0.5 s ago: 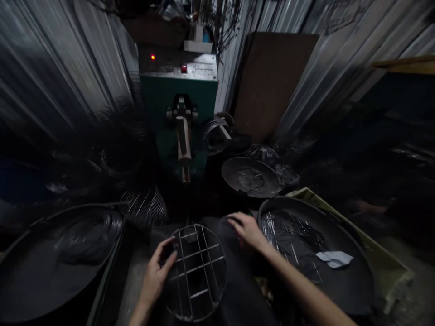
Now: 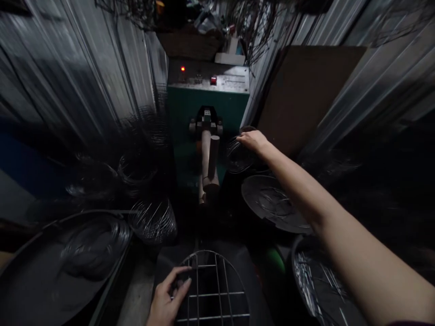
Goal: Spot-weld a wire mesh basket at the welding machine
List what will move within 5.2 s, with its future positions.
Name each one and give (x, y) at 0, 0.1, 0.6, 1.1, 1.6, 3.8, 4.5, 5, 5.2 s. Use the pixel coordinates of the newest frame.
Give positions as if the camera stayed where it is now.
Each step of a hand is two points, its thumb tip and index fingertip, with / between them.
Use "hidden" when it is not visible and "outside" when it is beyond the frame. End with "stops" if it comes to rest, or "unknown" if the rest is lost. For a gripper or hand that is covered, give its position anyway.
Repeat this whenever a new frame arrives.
round wire mesh basket: (212, 292) (205, 292) outside (211, 324) outside hidden (213, 323) (210, 315) (212, 317)
large wire ring: hidden hidden (251, 294) (212, 323) outside hidden outside (211, 319) (213, 324)
left hand: (186, 280)/(188, 271) (186, 278)/(187, 268) (151, 298)/(171, 267) (172, 310)/(170, 283) (171, 323)/(171, 291) outside (182, 271)/(188, 260) (187, 271)/(190, 260) (182, 276)/(184, 265)
right hand: (240, 141)/(236, 143) (246, 141)/(242, 143) (258, 235)/(251, 227) (215, 265)/(208, 253) (238, 311)/(239, 272) unknown

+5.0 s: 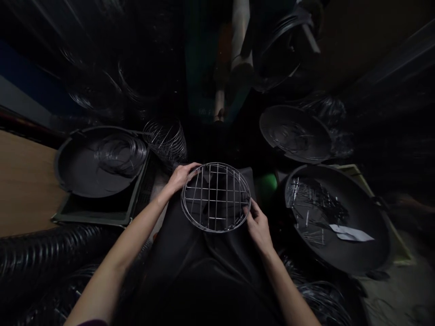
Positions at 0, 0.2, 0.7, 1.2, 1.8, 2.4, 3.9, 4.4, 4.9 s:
round wire mesh basket: (216, 197) (217, 198) (218, 200) (222, 197) (218, 199) (217, 196) hidden (227, 185) (221, 186)
short wire pieces: hidden hidden hidden hidden hidden hidden hidden (296, 206) (310, 204)
right hand: (245, 204)/(246, 194) (245, 201)/(245, 191) (246, 206)/(245, 200) (226, 230)/(247, 206) (252, 200)/(249, 189) (249, 204)/(247, 190) (294, 208)/(295, 203) (302, 207)/(302, 205) (305, 199)/(310, 202)

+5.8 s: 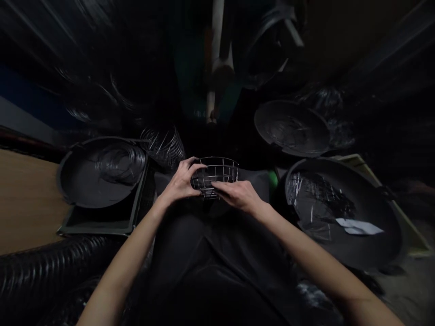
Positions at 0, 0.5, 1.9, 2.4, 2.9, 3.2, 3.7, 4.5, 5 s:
round wire mesh basket: (214, 177) (216, 147) (210, 133) (208, 128) (209, 129) (201, 132) (210, 154) (215, 140) (211, 138)
left hand: (201, 191)/(206, 169) (200, 162)/(205, 138) (203, 140)/(203, 117) (201, 130)/(202, 107) (196, 136)/(182, 106) (189, 141)/(167, 117) (203, 164)/(203, 142) (209, 149)/(207, 127) (209, 146)/(205, 123)
right hand: (217, 193)/(210, 184) (220, 157)/(210, 151) (224, 130)/(226, 132) (222, 118)/(225, 120) (262, 136)/(250, 144) (253, 196)/(249, 198) (210, 158)/(209, 154) (224, 147)/(213, 139) (222, 143)/(211, 136)

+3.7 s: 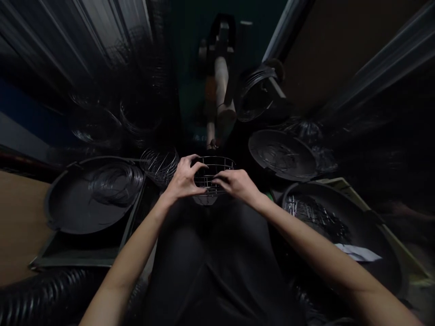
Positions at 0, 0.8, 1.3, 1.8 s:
round wire mesh basket: (213, 178) (217, 165) (214, 163) (211, 165)
left hand: (205, 187)/(206, 166) (211, 173)/(210, 153) (212, 170)/(208, 149) (210, 169)/(207, 148)
right hand: (213, 182)/(211, 178) (226, 171)/(215, 163) (224, 168)/(213, 161) (222, 165)/(224, 164)

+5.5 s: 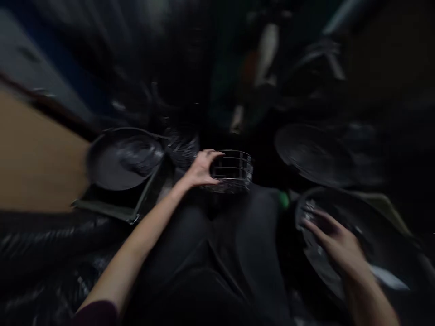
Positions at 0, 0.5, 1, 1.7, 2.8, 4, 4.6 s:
round wire mesh basket: (230, 171) (238, 168) (243, 152) (241, 149) (235, 135) (240, 151) (239, 146)
left hand: (223, 184)/(226, 159) (225, 177)/(232, 158) (230, 163)/(235, 141) (235, 151)/(235, 129) (219, 151)/(205, 122) (227, 158)/(236, 136) (231, 148)/(236, 128)

